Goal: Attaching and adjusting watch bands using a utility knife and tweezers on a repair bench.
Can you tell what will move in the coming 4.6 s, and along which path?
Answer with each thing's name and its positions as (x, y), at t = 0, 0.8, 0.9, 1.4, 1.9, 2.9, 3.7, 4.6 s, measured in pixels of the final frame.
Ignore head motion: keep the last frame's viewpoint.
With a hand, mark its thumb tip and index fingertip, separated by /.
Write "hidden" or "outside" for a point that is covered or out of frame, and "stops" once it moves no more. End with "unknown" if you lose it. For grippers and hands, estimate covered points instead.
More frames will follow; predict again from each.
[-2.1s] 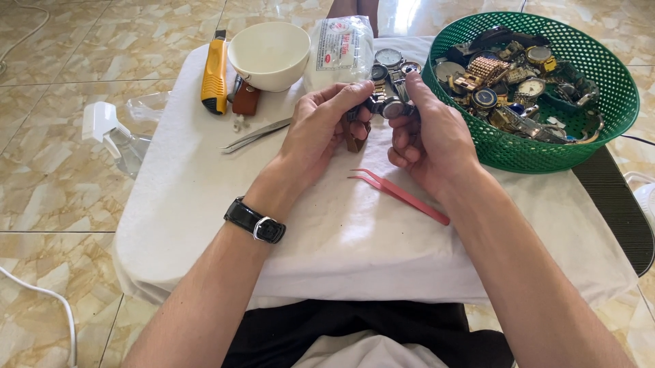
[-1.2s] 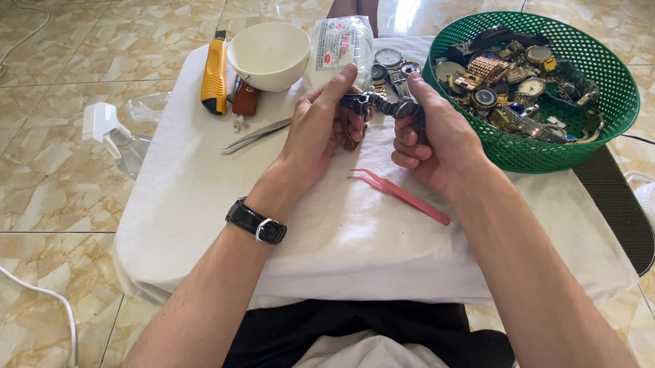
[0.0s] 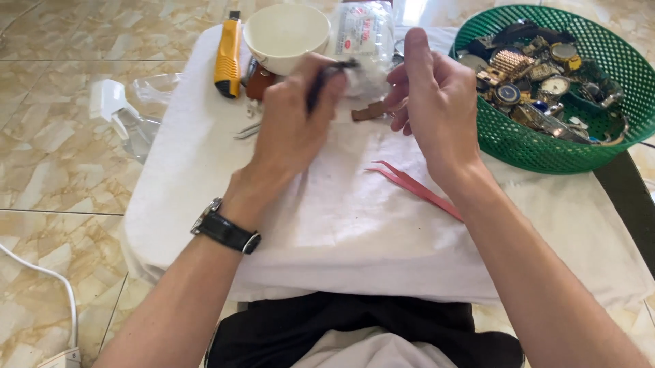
dark metal-band wristwatch: (325, 80) (232, 127) (227, 129) (204, 106) (368, 144) (357, 114) (379, 111) (379, 104)
yellow utility knife: (228, 56) (231, 48) (233, 58) (222, 65) (425, 92) (415, 105) (454, 117) hidden
left hand: (342, 81)/(341, 74) (246, 75)/(222, 87) (247, 81)/(212, 87) (236, 83)/(238, 102) (406, 136)/(395, 138) (371, 81)/(374, 92) (378, 92)/(400, 118) (372, 72)/(399, 112)
right hand: (415, 34)/(390, 87) (393, 79)/(377, 111) (392, 81)/(376, 112) (374, 70)/(367, 89) (404, 66)/(405, 50) (373, 125)/(396, 84) (401, 91)/(404, 86) (398, 120)/(381, 82)

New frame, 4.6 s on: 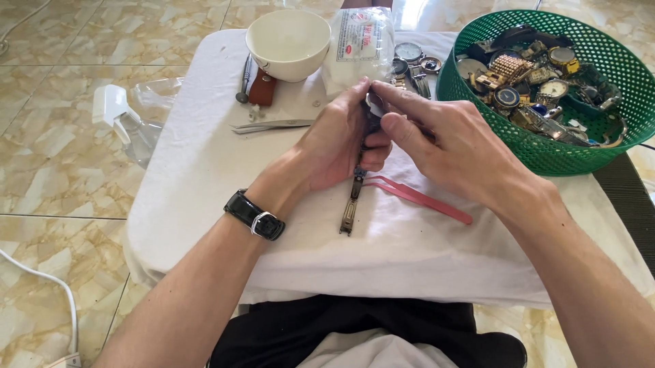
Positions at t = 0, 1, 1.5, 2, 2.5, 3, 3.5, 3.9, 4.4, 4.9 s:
dark metal-band wristwatch: (374, 108) (370, 93) (358, 96) (363, 95) (363, 94) (361, 96) stops
yellow utility knife: hidden (451, 176) (442, 174) (437, 179) (436, 179) (431, 184) (429, 193) (426, 194) (419, 179) (426, 176)
left hand: (366, 76)/(393, 115) (350, 59)/(376, 78) (344, 62)/(361, 84) (343, 60)/(383, 60) (337, 59)/(385, 73) (334, 58)/(384, 81) (338, 64)/(379, 90) (340, 62)/(378, 90) (335, 58)/(379, 85) (355, 65)/(367, 84)
right hand: (393, 125)/(375, 86) (398, 104)/(370, 89) (383, 119)/(363, 94) (386, 107)/(360, 105) (384, 109)/(362, 125) (377, 115)/(362, 144) (371, 116)/(370, 167) (371, 116)/(368, 166) (388, 109)/(371, 136) (408, 96)/(383, 135)

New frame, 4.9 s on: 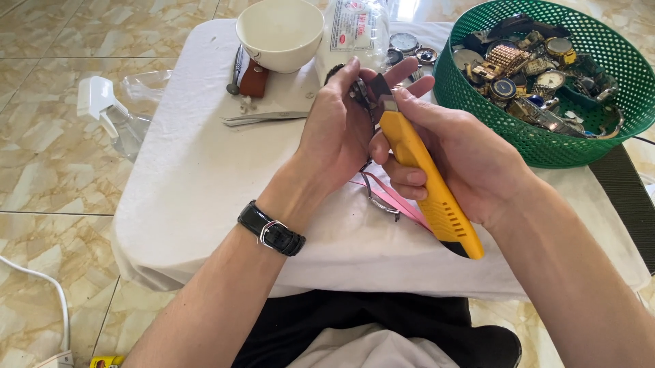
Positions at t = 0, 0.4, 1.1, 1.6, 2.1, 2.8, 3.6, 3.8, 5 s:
dark metal-band wristwatch: (359, 95) (354, 101) (361, 106) (360, 106) (362, 110) (355, 116) (354, 112) (357, 113) (362, 113)
yellow utility knife: (425, 172) (417, 174) (420, 180) (414, 179) (414, 182) (407, 188) (412, 188) (419, 179) (428, 228)
left hand: (352, 59)/(365, 79) (341, 58)/(365, 73) (352, 59)/(410, 81) (350, 59)/(377, 62) (349, 65)/(402, 89) (329, 67)/(359, 83) (329, 63)/(361, 82) (336, 61)/(365, 88) (327, 60)/(377, 82)
right hand: (407, 91)/(381, 131) (397, 97)/(382, 128) (391, 106)/(368, 96) (380, 105)/(356, 84) (381, 110)/(359, 90) (364, 117)/(342, 104) (363, 116)/(339, 102) (373, 111)/(348, 102) (360, 118)/(340, 100)

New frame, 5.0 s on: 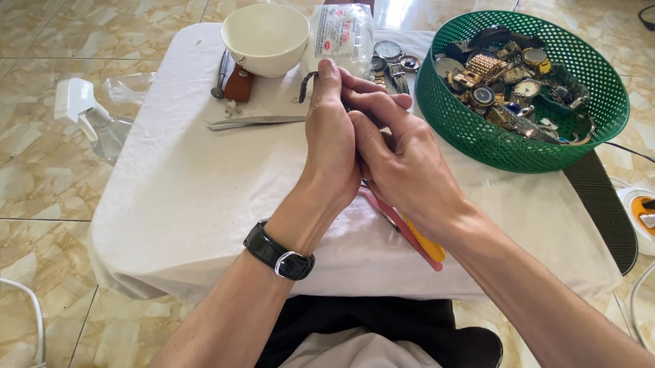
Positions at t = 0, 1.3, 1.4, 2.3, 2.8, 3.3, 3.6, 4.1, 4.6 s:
dark metal-band wristwatch: (353, 118) (351, 102) (355, 105) (344, 114) (344, 110) (342, 112) (344, 113) (341, 109) (349, 111)
yellow utility knife: (418, 231) (405, 183) (407, 185) (406, 196) (405, 194) (406, 198) (411, 199) stops
left hand: (319, 65)/(368, 88) (336, 52)/(375, 49) (339, 56)/(381, 49) (304, 52)/(339, 81) (316, 37)/(324, 78) (307, 32)/(329, 74) (303, 34)/(335, 77) (296, 38)/(335, 71) (334, 35)/(351, 58)
right hand: (352, 123)/(331, 105) (368, 109)/(351, 70) (373, 113)/(355, 75) (377, 122)/(350, 107) (374, 138)/(346, 100) (369, 143)/(342, 104) (367, 144)/(341, 104) (368, 142)/(342, 101) (383, 136)/(354, 99)

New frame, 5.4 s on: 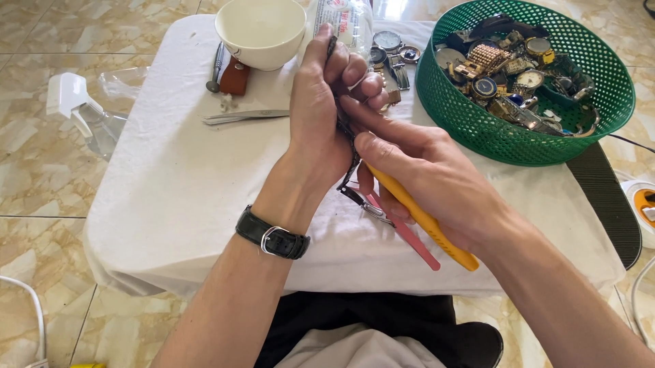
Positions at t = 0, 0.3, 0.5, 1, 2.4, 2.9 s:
yellow utility knife: (407, 202) (412, 204) (417, 207) (415, 214) (414, 217) (411, 220)
left hand: (320, 31)/(326, 75) (336, 41)/(332, 74) (343, 47)/(352, 75) (329, 43)/(333, 80) (323, 44)/(325, 79) (318, 49)/(323, 87)
right hand: (362, 145)/(335, 107) (364, 144)/(336, 111) (359, 145)/(336, 113) (359, 147)/(335, 112) (355, 155)/(329, 123) (357, 155)/(325, 134)

